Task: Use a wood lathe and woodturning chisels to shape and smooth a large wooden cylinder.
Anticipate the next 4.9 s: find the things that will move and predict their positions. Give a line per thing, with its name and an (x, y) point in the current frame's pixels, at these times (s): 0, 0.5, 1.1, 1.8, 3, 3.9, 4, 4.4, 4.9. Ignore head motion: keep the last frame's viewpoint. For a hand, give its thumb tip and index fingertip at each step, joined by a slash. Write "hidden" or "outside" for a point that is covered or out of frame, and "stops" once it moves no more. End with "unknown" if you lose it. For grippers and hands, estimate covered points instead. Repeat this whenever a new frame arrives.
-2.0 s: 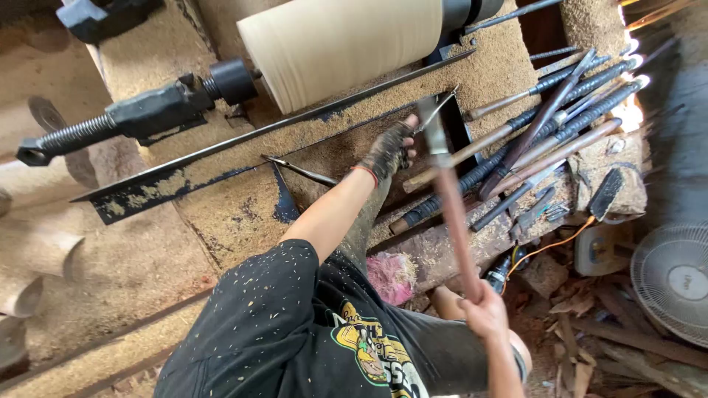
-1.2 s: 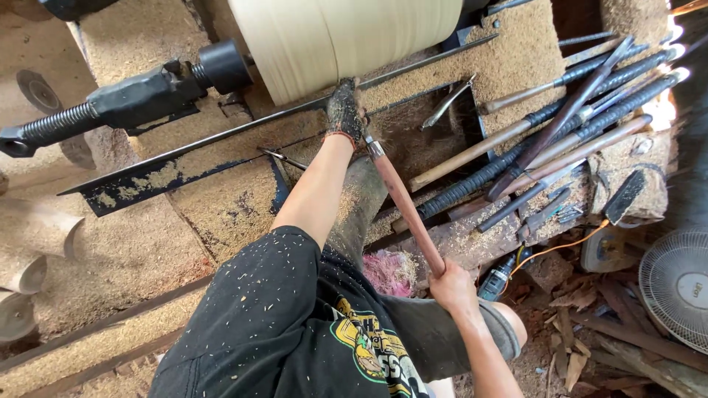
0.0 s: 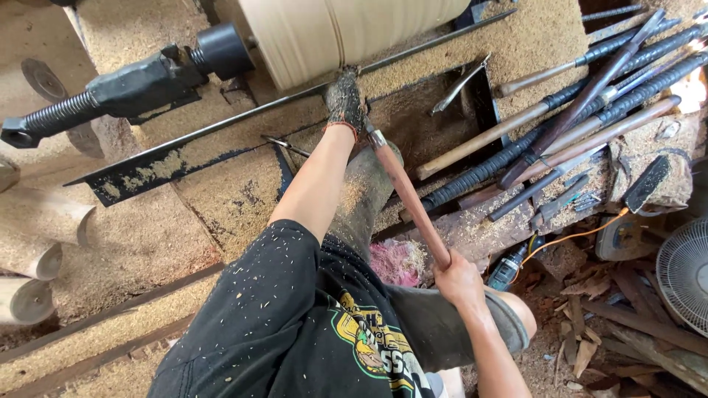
long woodturning chisel with reddish wooden handle: (399, 180) (400, 181) (398, 182) (395, 183) (386, 187) stops
left hand: (353, 77)/(359, 87) (352, 72)/(353, 87) (355, 79)/(358, 89) (350, 75)/(349, 86) (340, 82)/(351, 90) (338, 85)/(343, 92) (335, 83)/(342, 91) (334, 89)/(344, 91) (336, 83)/(336, 97)
right hand: (433, 266)/(446, 261) (430, 265)/(444, 261) (431, 266)/(444, 261) (430, 265)/(442, 262) (417, 273)/(432, 269) stops

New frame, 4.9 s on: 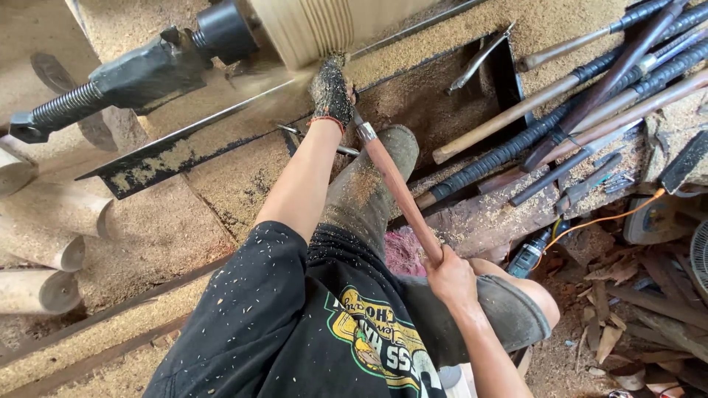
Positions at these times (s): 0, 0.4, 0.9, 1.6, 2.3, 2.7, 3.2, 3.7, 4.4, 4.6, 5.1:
long woodturning chisel with reddish wooden handle: (391, 175) (388, 176) (385, 177) (386, 177) (385, 179) (383, 181) (382, 183) (379, 180) (383, 186) stops
left hand: (338, 60)/(338, 75) (342, 59)/(338, 71) (331, 65)/(332, 76) (333, 65)/(340, 71) (327, 67)/(333, 75) (328, 67)/(335, 72) (322, 70)/(327, 82) (325, 67)/(326, 76) (329, 73)/(328, 83) stops
right hand: (426, 260)/(440, 256) (424, 261)/(439, 255) (422, 262)/(438, 259) (419, 264)/(437, 262) (420, 266)/(436, 261) (419, 270)/(435, 263) (418, 271)/(435, 266) (413, 269)/(431, 266) (420, 274)/(438, 272) stops

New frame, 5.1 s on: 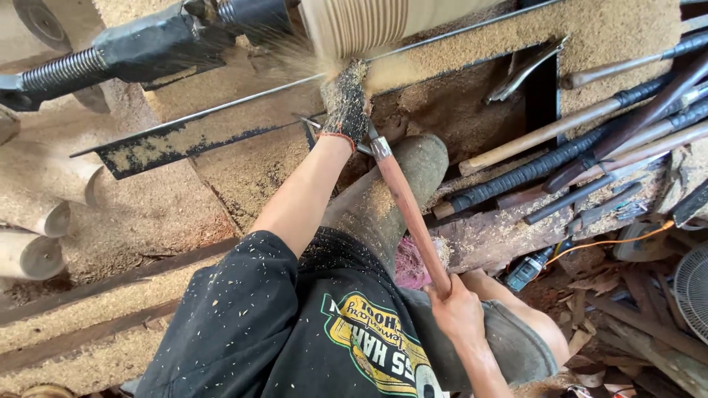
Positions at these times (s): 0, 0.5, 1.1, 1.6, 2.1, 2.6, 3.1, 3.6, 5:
long woodturning chisel with reddish wooden handle: (402, 193) (396, 191) (396, 187) (396, 186) (396, 186) (422, 186) (437, 175) stops
left hand: (360, 63)/(357, 76) (350, 62)/(352, 70) (349, 60)/(351, 69) (354, 57)/(353, 66) (352, 58)/(357, 63) (384, 58)/(395, 61) (412, 48)/(416, 66) (417, 49)/(424, 59) (407, 55)/(413, 65)
right hand: (426, 287)/(443, 286) (422, 284)/(440, 284) (423, 279)/(440, 275) (424, 281)/(441, 277) (426, 281)/(444, 277) (439, 283)/(455, 283) (454, 271)/(468, 269) stops

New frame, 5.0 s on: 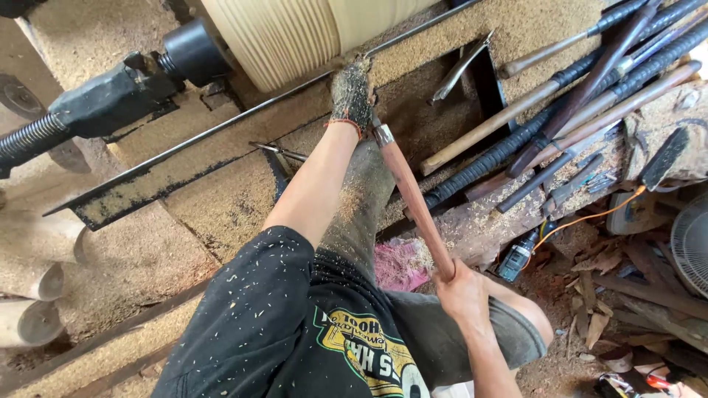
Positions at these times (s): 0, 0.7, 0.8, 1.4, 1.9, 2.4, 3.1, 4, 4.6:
left hand: (360, 67)/(366, 76) (366, 56)/(368, 71) (367, 57)/(370, 72) (375, 56)/(381, 69) (374, 56)/(374, 70) (383, 55)/(384, 74) (383, 63)/(385, 71) (387, 54)/(383, 71) (387, 54)/(384, 67)

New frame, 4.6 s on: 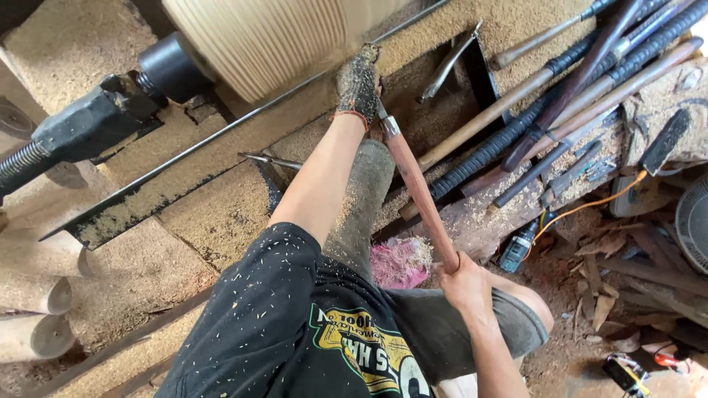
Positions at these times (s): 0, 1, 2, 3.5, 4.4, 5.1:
left hand: (374, 49)/(372, 63) (378, 46)/(379, 68) (382, 40)/(385, 63) (391, 36)/(386, 59) (389, 46)/(387, 61) (395, 46)/(396, 63)

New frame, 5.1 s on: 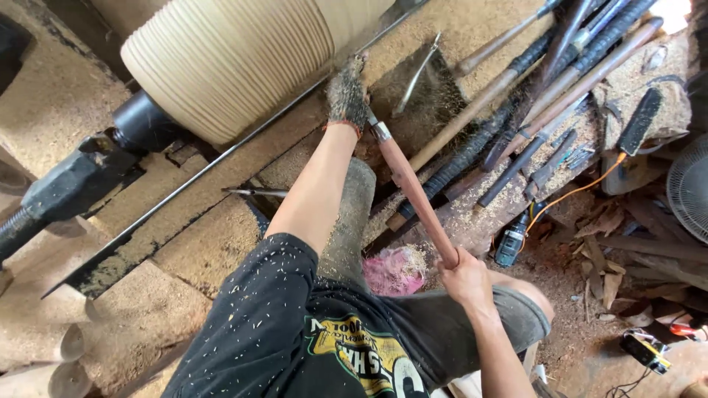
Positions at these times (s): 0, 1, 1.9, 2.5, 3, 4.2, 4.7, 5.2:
long woodturning chisel with reddish wooden handle: (405, 174) (411, 171) (414, 170) (414, 168) (414, 166) (418, 166) stops
left hand: (360, 55)/(364, 73) (366, 52)/(369, 67) (372, 45)/(374, 66) (373, 54)/(375, 72) (379, 43)/(379, 64) (383, 39)/(382, 61) (382, 44)/(384, 64) (380, 35)/(384, 60)
right hand: (439, 261)/(449, 256) (443, 258)/(453, 251) (445, 258)/(455, 251) (444, 256)/(453, 248) (444, 256)/(453, 250) (446, 254)/(454, 245) (455, 249)/(462, 241) (454, 250)/(461, 240)

